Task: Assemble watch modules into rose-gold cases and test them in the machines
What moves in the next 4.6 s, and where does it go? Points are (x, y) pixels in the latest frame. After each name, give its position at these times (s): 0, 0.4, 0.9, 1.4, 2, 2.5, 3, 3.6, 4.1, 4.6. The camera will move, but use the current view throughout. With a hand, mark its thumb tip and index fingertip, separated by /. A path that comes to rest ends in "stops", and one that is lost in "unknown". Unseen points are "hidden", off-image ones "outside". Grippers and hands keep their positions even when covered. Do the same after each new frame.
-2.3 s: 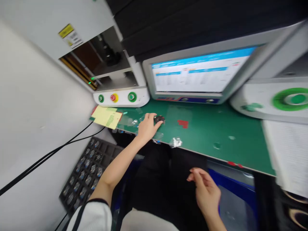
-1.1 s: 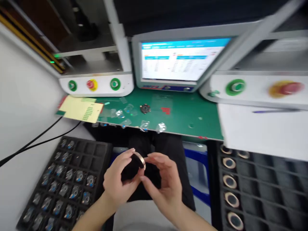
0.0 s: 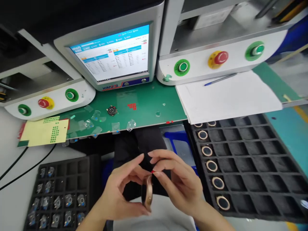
rose-gold smartwatch: (147, 192) (156, 197) (157, 199) (148, 189) (152, 190) (147, 180) (136, 172) (149, 176) (158, 182) (152, 185)
left hand: (153, 221)/(143, 157) (161, 227)/(151, 171) (163, 226)/(148, 167) (150, 208)/(144, 171) (148, 208)/(144, 173) (135, 195)/(142, 164) (129, 166)/(135, 176) (141, 182)/(149, 185) (147, 187)/(153, 193) (126, 178)/(137, 192)
right hand: (156, 170)/(154, 173) (156, 171)/(151, 174) (160, 172)/(157, 175) (148, 197)/(153, 203) (145, 197)/(150, 198) (154, 177)/(160, 184) (151, 171)/(156, 182) (139, 178)/(129, 173) (146, 180)/(132, 179) (135, 202)/(141, 182)

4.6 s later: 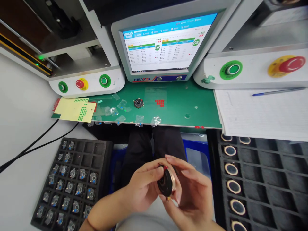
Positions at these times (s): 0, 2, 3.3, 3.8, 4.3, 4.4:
rose-gold smartwatch: (139, 103) (135, 90) (141, 94) stops
rose-gold smartwatch: (167, 182) (187, 138) (167, 95) stops
rose-gold smartwatch: hidden hidden hidden hidden (123, 105) (131, 108)
rose-gold smartwatch: hidden outside hidden hidden (238, 52) (194, 88)
left hand: (166, 165)/(172, 182) (139, 92)/(139, 90) unknown
right hand: (164, 191)/(183, 174) (192, 141)/(201, 135) unknown

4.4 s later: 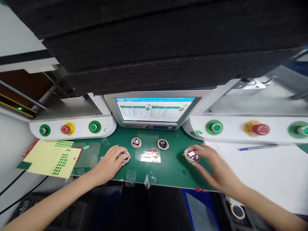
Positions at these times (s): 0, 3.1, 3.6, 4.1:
rose-gold smartwatch: (192, 155) (183, 158) stops

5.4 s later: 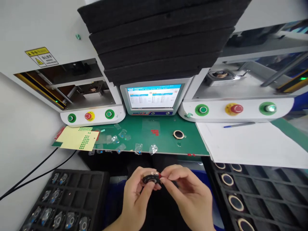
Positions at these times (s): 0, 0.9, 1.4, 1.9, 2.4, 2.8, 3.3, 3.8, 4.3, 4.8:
rose-gold smartwatch: (152, 179) (159, 212) (157, 208) (109, 169) (121, 169) (123, 167) (138, 181) (146, 180) (151, 182) (158, 186)
clear protective film: (139, 148) (139, 148) (139, 148) (139, 148) (140, 152) (140, 155) (147, 197) (150, 194) (152, 185) hidden
left hand: (153, 177)/(157, 174) (158, 216)/(168, 207) (154, 207)/(164, 198) (111, 168)/(114, 163) (117, 166)/(118, 166) (120, 163)/(123, 162) (131, 167)/(137, 171) (139, 170)/(146, 175) (142, 178)/(151, 175) (165, 181)/(158, 175)
right hand: (162, 177)/(169, 182) (172, 212)/(179, 224) (173, 212)/(169, 219) (159, 182)/(156, 184) (140, 146)/(135, 138) (143, 150)/(140, 139) (151, 182)/(155, 163) (155, 182)/(160, 166) (154, 177)/(160, 164) (164, 184)/(174, 168)

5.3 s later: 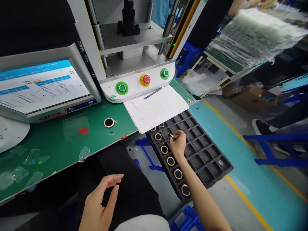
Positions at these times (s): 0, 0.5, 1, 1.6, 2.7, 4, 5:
rose-gold smartwatch: (109, 123) (109, 123) (109, 126) (70, 217) outside (42, 217) (68, 204)
clear protective film: (84, 153) (84, 153) (84, 153) (84, 153) (84, 153) (84, 153) (83, 161)
left hand: (116, 184)/(120, 179) (117, 183)/(123, 178) (96, 210)/(105, 204) outside/(74, 212) outside (12, 229)/(33, 216) (52, 210)/(66, 202)
right hand: (170, 131)/(173, 129) (167, 131)/(171, 128) (100, 126)/(105, 119) outside/(46, 215) outside (86, 161)/(84, 152) (89, 159)/(79, 151)

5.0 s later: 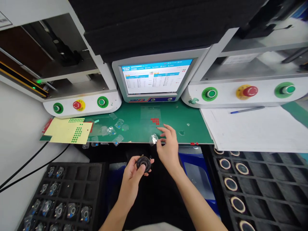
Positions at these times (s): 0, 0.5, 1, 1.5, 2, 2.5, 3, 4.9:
rose-gold smartwatch: (143, 164) (145, 163) (147, 162) (143, 160) (150, 160) (151, 163) (214, 176) hidden
clear protective film: (154, 139) (153, 140) (153, 140) (155, 146) (152, 162) hidden hidden hidden
left hand: (148, 161)/(146, 162) (149, 160)/(149, 161) (151, 158)/(149, 160) (147, 157)/(147, 157) (143, 158)/(153, 154) (155, 161)/(154, 161) (185, 172)/(182, 165) (130, 201)/(132, 192)
right hand: (161, 140)/(157, 129) (159, 140)/(153, 126) (160, 139)/(156, 128) (162, 140)/(160, 128) (158, 159)/(167, 147) (160, 161)/(171, 151) (223, 175)/(234, 172) (159, 175)/(166, 170)

